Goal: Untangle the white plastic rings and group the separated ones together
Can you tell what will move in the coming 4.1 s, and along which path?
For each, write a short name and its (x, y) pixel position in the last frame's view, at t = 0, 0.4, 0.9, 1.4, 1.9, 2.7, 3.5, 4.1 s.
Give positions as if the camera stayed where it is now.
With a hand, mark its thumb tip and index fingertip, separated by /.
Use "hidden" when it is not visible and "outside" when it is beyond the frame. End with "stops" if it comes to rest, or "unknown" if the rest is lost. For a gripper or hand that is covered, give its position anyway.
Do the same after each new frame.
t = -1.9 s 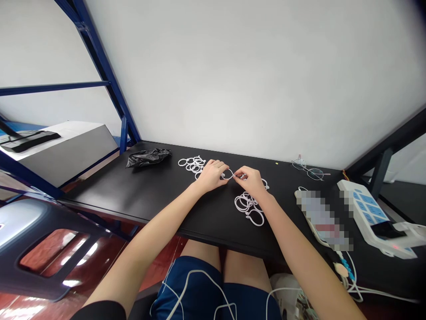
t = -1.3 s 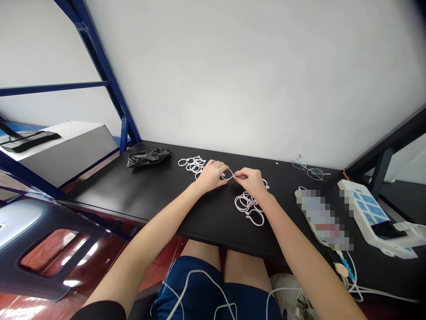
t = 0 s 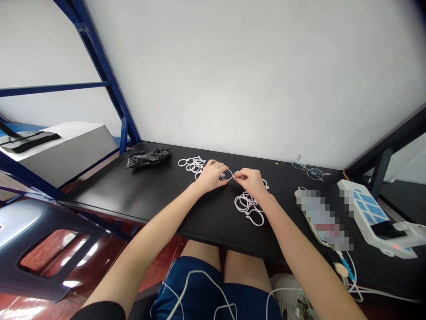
right hand: (233, 176)/(234, 180) (233, 177)/(234, 180) (233, 176)/(234, 180) (234, 176)/(234, 178) (244, 172)/(242, 170) (235, 180)/(238, 173) (233, 180)/(234, 171) (232, 178)/(229, 166)

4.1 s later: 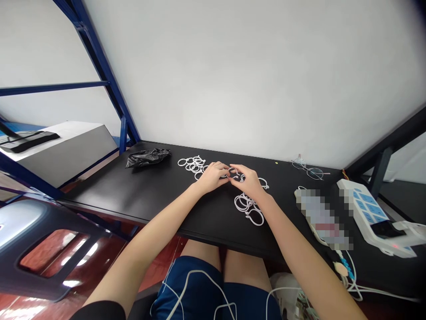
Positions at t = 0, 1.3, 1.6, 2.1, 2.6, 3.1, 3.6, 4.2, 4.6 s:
left hand: (230, 179)/(229, 178) (228, 177)/(230, 171) (228, 176)/(233, 169) stops
right hand: (232, 177)/(229, 166) (235, 174)/(235, 176) (236, 175)/(234, 176) (235, 175)/(235, 177) stops

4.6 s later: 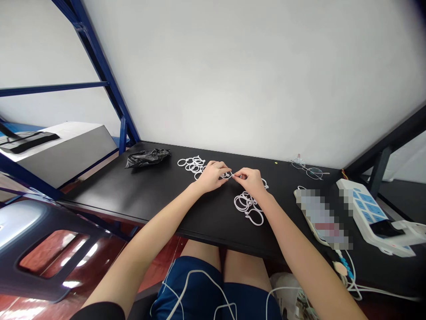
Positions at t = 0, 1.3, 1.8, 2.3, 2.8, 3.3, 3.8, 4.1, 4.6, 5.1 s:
white plastic ring: hidden (245, 179) (245, 179) (242, 179) (241, 173) (237, 175) (234, 174) (233, 174) (230, 174) (228, 173)
left hand: (227, 178)/(233, 171) (228, 179)/(229, 171) (227, 180)/(226, 172) (222, 176)/(224, 170) (227, 178)/(226, 170) (232, 175)/(232, 174) (232, 174)/(232, 173) (232, 174)/(233, 173) (235, 182)/(236, 170) (230, 177)/(231, 168)
right hand: (233, 175)/(235, 179) (241, 172)/(239, 171) (247, 174)/(244, 171) (247, 176)/(242, 173) (245, 171)/(242, 170) (240, 172)/(238, 173) (232, 178)/(229, 172) (231, 175)/(230, 174) stops

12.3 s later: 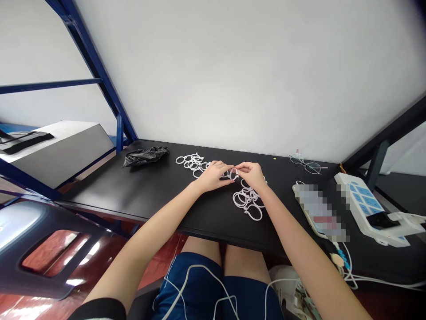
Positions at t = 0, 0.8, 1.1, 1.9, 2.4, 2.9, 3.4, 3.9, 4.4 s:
white plastic ring: (233, 173) (230, 172) (223, 173) (219, 191) (229, 171) (230, 168) (227, 171) (222, 172) (219, 169)
left hand: (234, 181)/(235, 169) (232, 179)/(233, 171) (227, 170)/(228, 167) (224, 167)/(224, 170) (231, 169)/(232, 161) (235, 175)/(235, 158) (230, 174)/(236, 162) (226, 174)/(226, 174) (221, 173)/(218, 175)
right hand: (232, 170)/(234, 170) (231, 171)/(233, 170) (236, 162)/(238, 168) (222, 186)/(223, 188) (230, 166)/(232, 168) (236, 161)/(235, 163) (228, 169)/(228, 168) (225, 173)/(225, 175) (224, 174)/(220, 172)

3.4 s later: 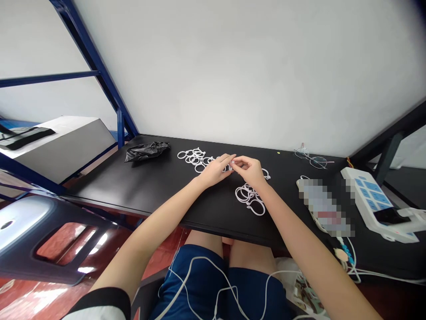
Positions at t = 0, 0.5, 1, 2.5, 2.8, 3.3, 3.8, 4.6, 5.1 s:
white plastic ring: (230, 165) (224, 167) (221, 164) (228, 169) (225, 166) hidden hidden hidden hidden
white plastic ring: (263, 174) (263, 174) (263, 174) (263, 174) (263, 174) (261, 172) (256, 163) (242, 162) (236, 166)
left hand: (232, 169)/(239, 156) (228, 169)/(228, 169) (223, 168)/(220, 170) (227, 163)/(228, 166) (222, 163)/(225, 163) (220, 162)/(224, 159) (223, 159)/(228, 160) (223, 162)/(226, 163) (235, 168)/(234, 164)
right hand: (230, 163)/(231, 163) (227, 167)/(227, 170) (226, 168)/(223, 167) (254, 156)/(252, 157) (268, 164)/(263, 162) (264, 171)/(257, 166) (257, 160)/(253, 158) (245, 159)/(246, 161) (239, 163)/(242, 164)

